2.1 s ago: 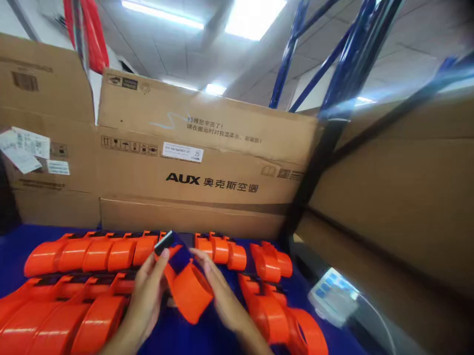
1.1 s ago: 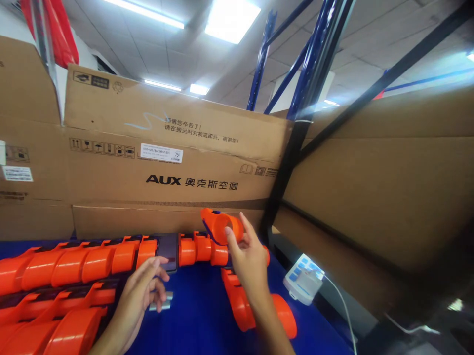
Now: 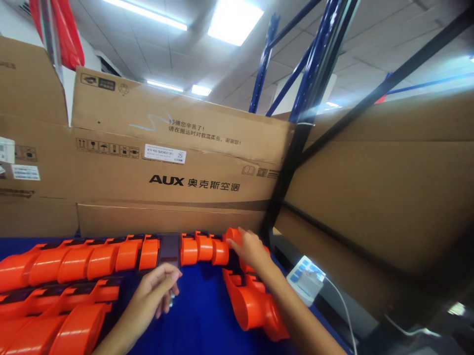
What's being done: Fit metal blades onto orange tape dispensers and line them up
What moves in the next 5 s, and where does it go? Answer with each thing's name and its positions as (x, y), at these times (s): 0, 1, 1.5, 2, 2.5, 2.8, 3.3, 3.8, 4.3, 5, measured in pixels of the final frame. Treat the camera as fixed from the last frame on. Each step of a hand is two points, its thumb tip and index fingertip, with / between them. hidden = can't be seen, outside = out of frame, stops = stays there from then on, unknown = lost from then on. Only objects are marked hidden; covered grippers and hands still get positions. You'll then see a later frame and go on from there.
orange tape dispenser: (233, 238) (235, 250) stops
orange tape dispenser: hidden (249, 257) (251, 240) (167, 291) (154, 301) (159, 313) (153, 302) (159, 305) stops
silver metal blade: (166, 294) (166, 294) (166, 294) hidden hidden hidden (182, 252) (187, 247) (187, 248) (180, 250)
left hand: (177, 270)/(181, 273) (182, 276)/(182, 284) (152, 253)/(158, 253) (164, 260)/(163, 253) (159, 256)/(159, 260) (164, 260)/(164, 257) (155, 261)/(154, 249) (162, 266)/(162, 258) (159, 263)/(161, 256) (159, 263)/(159, 255)
right hand: (231, 238)/(238, 228) (247, 249)/(250, 249) (249, 226)/(257, 223) (166, 298)/(167, 272) (172, 294)/(168, 288) (174, 296)/(170, 292) (189, 256)/(188, 255) (191, 249)/(194, 246) stops

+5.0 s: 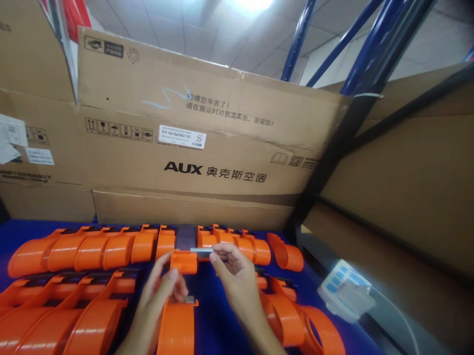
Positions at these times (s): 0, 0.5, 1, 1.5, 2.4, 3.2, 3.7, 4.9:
orange tape dispenser: (178, 312) (188, 313) (162, 315) (170, 319) (179, 315) (184, 318) (180, 317) (187, 329)
silver metal blade: (202, 250) (190, 254) (176, 246) (184, 254) (191, 258) (188, 256) (191, 258) (195, 267)
black plastic strip: hidden hidden hidden hidden (217, 251) (194, 263) (190, 265) (194, 274)
left hand: (177, 263)/(176, 250) (183, 268)/(184, 257) (166, 258)/(172, 260) (178, 262)/(182, 263) (184, 262)/(187, 261) (188, 271)/(188, 260) (186, 271)/(186, 260) (193, 285)/(190, 270)
right hand: (211, 252)/(213, 247) (206, 257)/(199, 255) (185, 282)/(175, 276) (180, 307)/(171, 302) (220, 252)/(222, 244) (202, 269)/(196, 261) (227, 259)/(220, 262) (215, 284)/(214, 275)

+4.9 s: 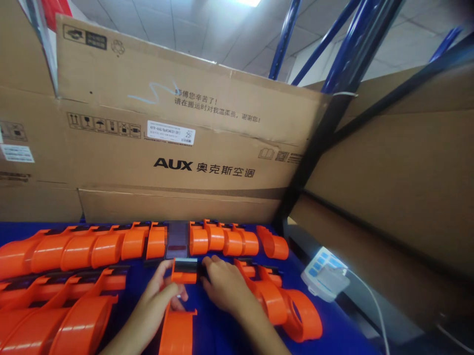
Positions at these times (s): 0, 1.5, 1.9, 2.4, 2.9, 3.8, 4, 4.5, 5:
orange tape dispenser: (179, 319) (173, 312) (174, 312) (172, 317) (173, 320) (167, 313) (167, 317) (172, 319) (173, 317)
silver metal blade: (186, 259) (175, 252) (175, 252) (179, 253) hidden hidden hidden hidden hidden
black plastic strip: (185, 266) (175, 259) (175, 259) (178, 260) hidden hidden hidden hidden hidden
dark blue plastic side cover: hidden (189, 269) (186, 270) (185, 268) (183, 266) (168, 254) (171, 257) (181, 267) (176, 266)
left hand: (184, 277)/(182, 264) (179, 263)/(178, 258) (180, 265)/(178, 256) (182, 265)/(177, 245) (186, 269)/(189, 253) (167, 252)/(181, 258) (172, 259)/(181, 258) (180, 268)/(187, 258) (176, 266)/(185, 253)
right hand: (206, 275)/(205, 267) (190, 267)/(196, 274) (187, 268)/(194, 276) (197, 254)/(193, 243) (190, 262)/(193, 250) (201, 302)/(189, 310) (197, 306)/(189, 314) (200, 284)/(196, 286) (204, 248)/(195, 243)

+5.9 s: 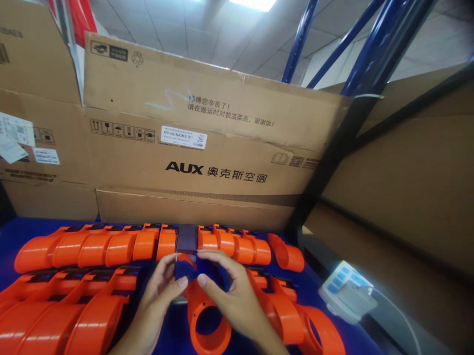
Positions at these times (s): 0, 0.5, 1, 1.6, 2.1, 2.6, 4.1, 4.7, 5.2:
orange tape dispenser: (204, 308) (203, 299) (180, 276) (177, 275) (195, 322) (191, 295) (278, 232) (281, 252) (280, 255)
orange tape dispenser: (288, 255) (288, 255) (288, 255) (288, 255) (288, 255) (288, 255) (288, 255) (294, 258) (298, 260)
dark blue plastic side cover: (204, 269) (202, 270) (195, 279) (192, 279) hidden hidden hidden hidden hidden
left hand: (186, 271)/(183, 254) (183, 276)/(177, 248) (185, 272)/(175, 250) (181, 270)/(173, 250) (177, 265)/(178, 251) unknown
right hand: (200, 275)/(200, 252) (199, 279)/(198, 251) (183, 304)/(191, 260) (184, 305)/(192, 253) (204, 263)/(210, 295) outside/(193, 264) (276, 223)/(282, 220) (284, 239)/(283, 237) (288, 244)/(292, 240)

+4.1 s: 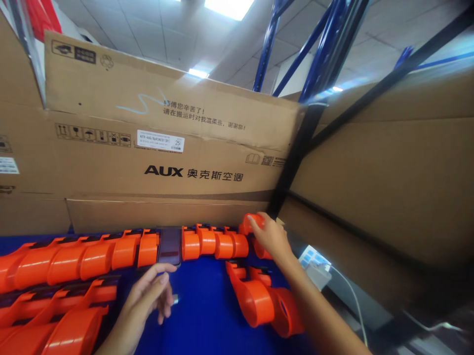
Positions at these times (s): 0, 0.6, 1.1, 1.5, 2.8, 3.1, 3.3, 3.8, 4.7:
orange tape dispenser: (253, 225) (256, 243) stops
orange tape dispenser: (261, 248) (266, 248) (269, 247) (264, 234) hidden (155, 308) (150, 307) (156, 306) (165, 305)
silver metal blade: hidden hidden hidden hidden hidden hidden (170, 279) (194, 249) (190, 250)
right hand: (251, 217)/(258, 214) (259, 230)/(259, 229) (264, 235)/(268, 231) (274, 233)/(270, 228) (177, 301)/(170, 290) (168, 300)/(167, 301) (176, 283)/(173, 283) (190, 249)/(189, 252) (187, 253)/(189, 243)

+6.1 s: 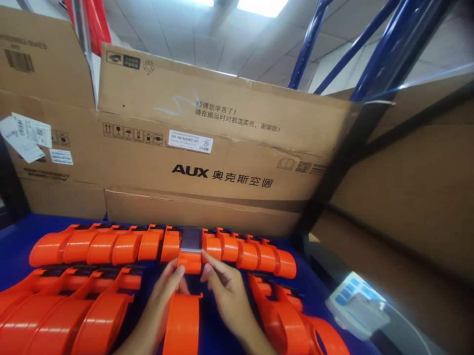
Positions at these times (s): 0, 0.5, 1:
left hand: (184, 264)/(184, 278) (185, 269)/(189, 271) (189, 271)/(195, 269)
right hand: (206, 263)/(198, 257) (168, 297)/(174, 301) (171, 293)/(176, 296)

